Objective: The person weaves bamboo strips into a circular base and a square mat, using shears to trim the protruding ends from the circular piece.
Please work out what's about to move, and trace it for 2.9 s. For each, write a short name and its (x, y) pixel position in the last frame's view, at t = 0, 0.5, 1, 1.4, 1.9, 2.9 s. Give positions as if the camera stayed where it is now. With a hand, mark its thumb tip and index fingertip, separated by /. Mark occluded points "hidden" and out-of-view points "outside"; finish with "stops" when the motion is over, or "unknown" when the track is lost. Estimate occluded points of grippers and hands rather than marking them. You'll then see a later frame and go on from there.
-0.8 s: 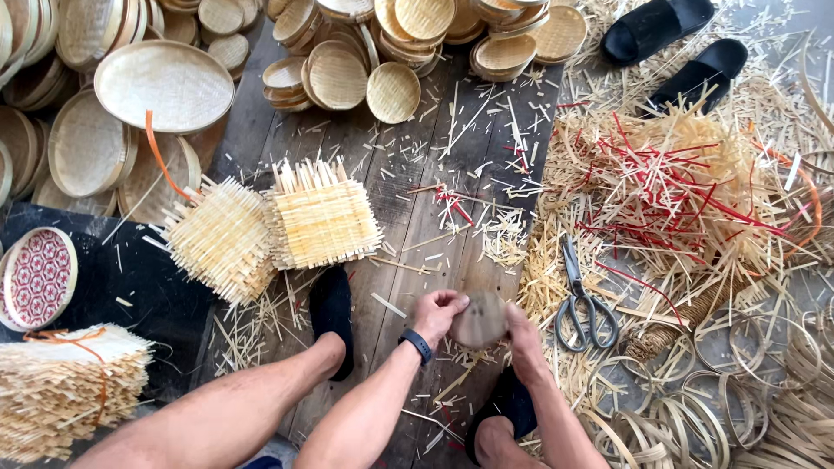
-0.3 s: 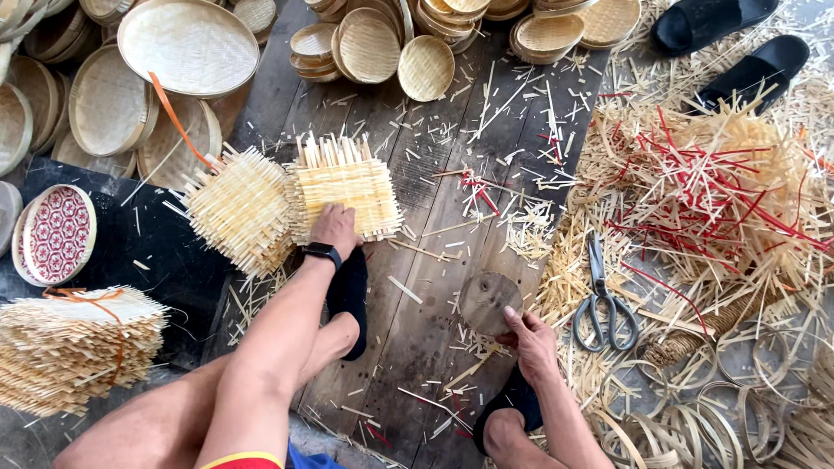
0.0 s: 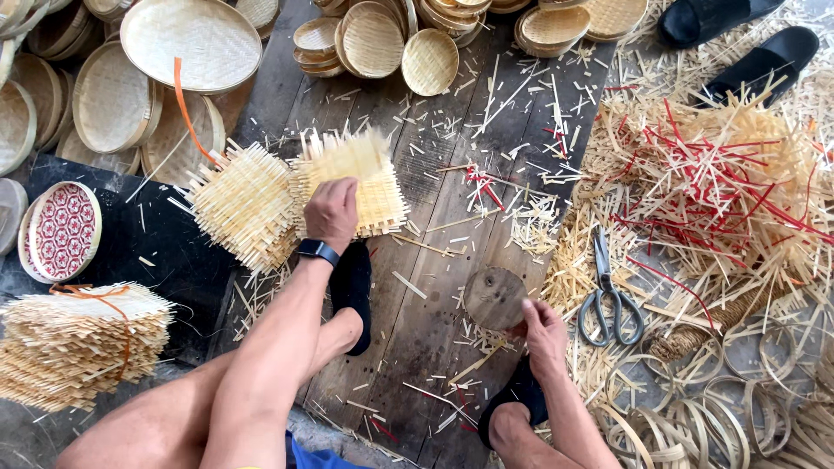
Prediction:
square woven bamboo mat: (353, 182) (505, 287) (508, 290) (513, 288) (565, 331) (565, 331)
thin bamboo ring: hidden hidden hidden (798, 407) (738, 341) (640, 441)
left hand: (357, 184)/(358, 183) (492, 331)/(495, 309) (479, 286)/(476, 277) (484, 278)/(466, 256) (526, 273)/(528, 251) (604, 325)/(620, 344)
right hand: (526, 302)/(521, 303) (540, 301)/(537, 304) (550, 301)/(549, 298) (754, 362)/(765, 357) (780, 336)/(785, 334) (644, 388)/(656, 373)

